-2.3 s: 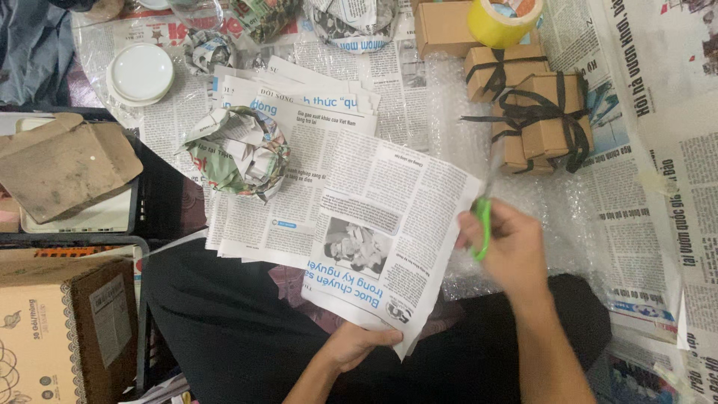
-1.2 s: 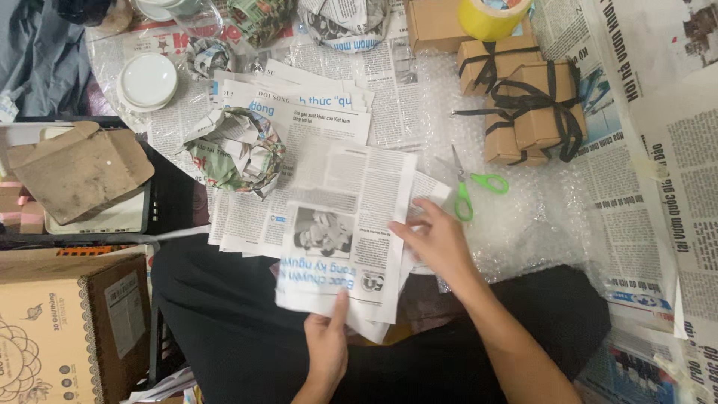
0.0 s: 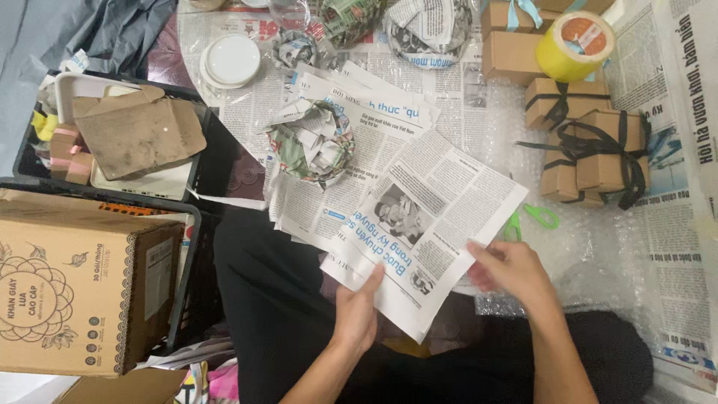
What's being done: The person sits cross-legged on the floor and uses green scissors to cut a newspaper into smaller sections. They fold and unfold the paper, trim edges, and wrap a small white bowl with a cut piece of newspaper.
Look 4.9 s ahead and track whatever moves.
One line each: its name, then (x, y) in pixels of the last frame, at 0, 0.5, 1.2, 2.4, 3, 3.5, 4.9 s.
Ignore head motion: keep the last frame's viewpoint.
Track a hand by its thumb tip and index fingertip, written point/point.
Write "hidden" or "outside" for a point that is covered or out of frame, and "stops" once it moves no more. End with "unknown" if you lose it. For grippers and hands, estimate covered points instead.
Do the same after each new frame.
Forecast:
newspaper piece with blue headline and photo: (424, 230) (413, 207) (371, 189) (409, 170) (447, 180) (454, 185) (454, 174)
stack of cut newspaper sheets: (353, 163) (353, 163) (353, 163) (397, 165) (435, 173) (443, 177) (447, 159)
large greenish newspaper-wrapped bundle: (311, 140) (311, 140) (274, 123) (277, 127) (269, 124) stops
left hand: (379, 269)/(381, 259) (373, 266)/(404, 288) (276, 158)/(284, 150) (278, 158)/(277, 148) (278, 167)/(284, 172) (331, 224)/(331, 212) (389, 173)/(383, 145)
right hand: (471, 248)/(475, 260) (444, 224)/(442, 220) (400, 195)/(408, 182) (433, 181)/(435, 173) (466, 199)/(472, 187) (474, 203)/(479, 191) (474, 194)/(478, 179)

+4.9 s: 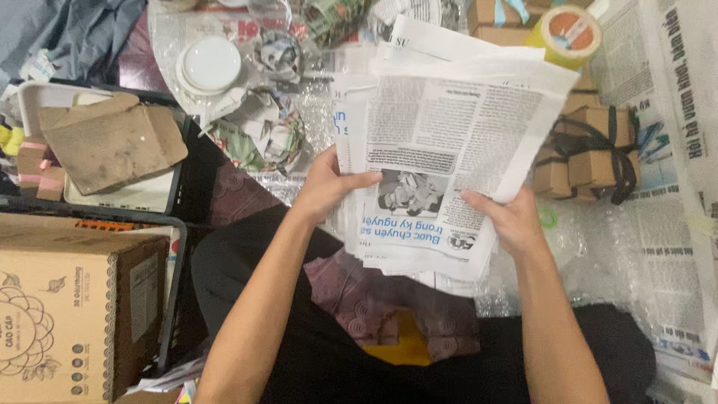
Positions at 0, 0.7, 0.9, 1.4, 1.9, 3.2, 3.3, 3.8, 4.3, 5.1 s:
newspaper piece with blue headline and photo: (447, 174) (472, 125) (469, 163) (459, 161) (455, 129) (464, 144) (451, 147) (464, 164) (438, 172) (438, 172)
stack of cut newspaper sheets: (440, 159) (471, 108) (468, 152) (458, 150) (449, 128) (459, 141) (447, 145) (460, 161) (431, 169) (431, 169)
large greenish newspaper-wrapped bundle: (256, 129) (256, 129) (256, 129) (256, 129) (256, 129) (256, 129) (256, 129) (256, 129) (256, 129) (348, 74)
bubble wrap sheet: (572, 247) (572, 247) (572, 247) (572, 247) (572, 247) (576, 213) (566, 204) (558, 204) (531, 199) (525, 194)
left hand: (381, 176)/(374, 147) (390, 135)/(381, 116) (385, 158)/(368, 112) (412, 174)/(399, 126) (386, 155)/(378, 116) (406, 162)/(398, 128) (405, 170)/(398, 140) (420, 173)/(417, 144) (381, 178)/(367, 159) (341, 109)/(315, 99)
right hand: (468, 193)/(471, 178) (494, 167)/(508, 147) (498, 184)/(520, 155) (472, 190)/(481, 168) (484, 168)/(487, 158) (566, 174)/(580, 159) (566, 171)/(584, 156) (546, 173)/(557, 162) (488, 185)/(490, 175) (486, 197)/(492, 189)

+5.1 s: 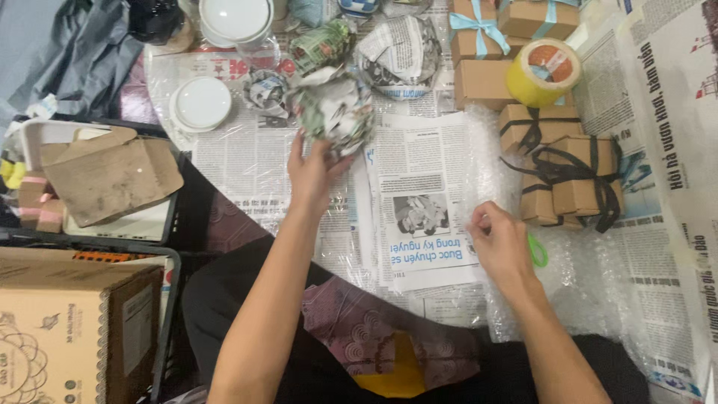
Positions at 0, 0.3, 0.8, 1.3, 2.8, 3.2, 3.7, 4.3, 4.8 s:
large greenish newspaper-wrapped bundle: (334, 110) (367, 80) stops
small white bowl: (203, 102) (203, 102) (203, 102) (203, 102) (222, 122) (336, 194) (353, 210) stops
bubble wrap sheet: (505, 230) (502, 231) (502, 226) (501, 231) (502, 262) stops
left hand: (328, 144)/(303, 132) (366, 110)/(339, 97) (337, 214)/(341, 197) (358, 218)/(355, 202) (224, 137)/(241, 136) (325, 210)/(340, 213) (341, 223)/(357, 226) (344, 224)/(360, 225) (345, 223)/(361, 223)
right hand: (471, 227)/(477, 220) (470, 227)/(476, 217) (477, 225)/(482, 224) (480, 235)/(498, 241) (458, 238)/(476, 236) (386, 296)/(385, 251) (399, 301)/(385, 267) (391, 297)/(385, 256) (399, 294)/(391, 267)

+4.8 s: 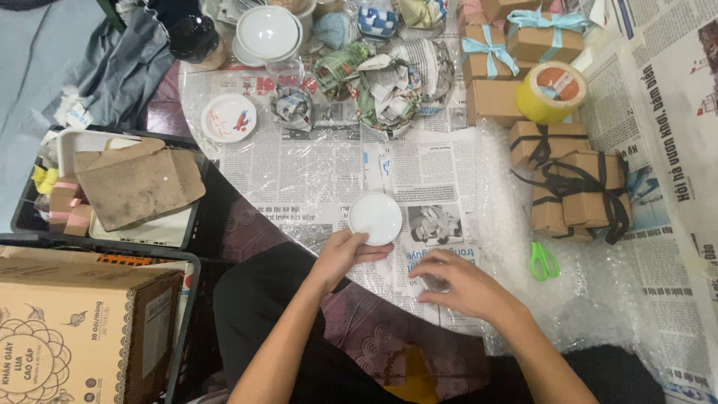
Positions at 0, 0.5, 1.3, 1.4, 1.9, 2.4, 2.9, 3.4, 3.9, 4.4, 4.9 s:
newspaper piece with blue headline and photo: (438, 213) (435, 206) (466, 209) (469, 210) (412, 229) (402, 241) (406, 244) (408, 260) (419, 263) (470, 217) (443, 288)
small white bowl: (375, 219) (376, 221) (388, 235) (391, 232) hidden hidden hidden hidden hidden hidden hidden
left hand: (364, 232)/(379, 232) (365, 234)/(378, 234) (379, 238)/(373, 226) (376, 233)/(372, 208) (363, 223)/(398, 217) (384, 249)/(387, 240) (386, 249)/(397, 244) (391, 260)/(403, 253) (413, 259)/(420, 252) (445, 282)/(436, 290) (408, 186)/(469, 232)
right hand: (418, 301)/(410, 275) (446, 261)/(444, 245) (492, 233)/(481, 241) (495, 230)/(484, 238) (401, 292)/(406, 298) (397, 293)/(400, 284) (418, 260)/(433, 224) (416, 269)/(417, 254) (432, 271)/(426, 267) (466, 230)/(464, 228) (455, 270)/(461, 257)

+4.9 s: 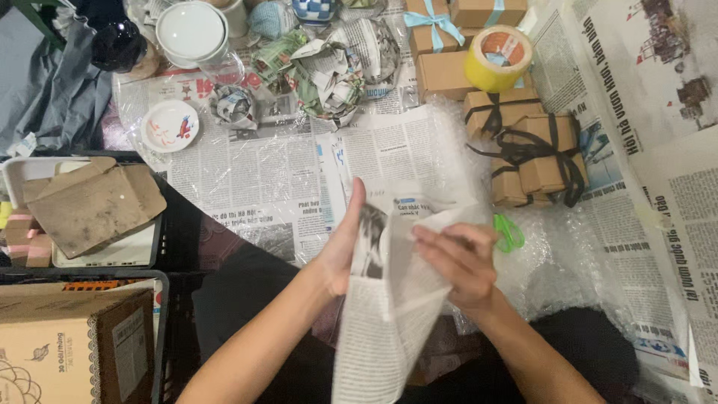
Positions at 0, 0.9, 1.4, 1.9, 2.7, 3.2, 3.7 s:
newspaper piece with blue headline and photo: (395, 281) (387, 264) (383, 270) (372, 257) (400, 264) (399, 245) (390, 236)
left hand: (357, 174)/(429, 214) (389, 236)/(403, 218) (385, 254)/(393, 216) (373, 227)/(377, 213) (397, 258)/(407, 246) (389, 241)/(403, 223) (385, 244)/(383, 208)
right hand: (416, 256)/(419, 242) (396, 266)/(391, 258) (397, 272)/(398, 261) (387, 290)/(396, 239) (390, 270)/(402, 257) (386, 268)/(426, 202) (388, 273)/(415, 212)

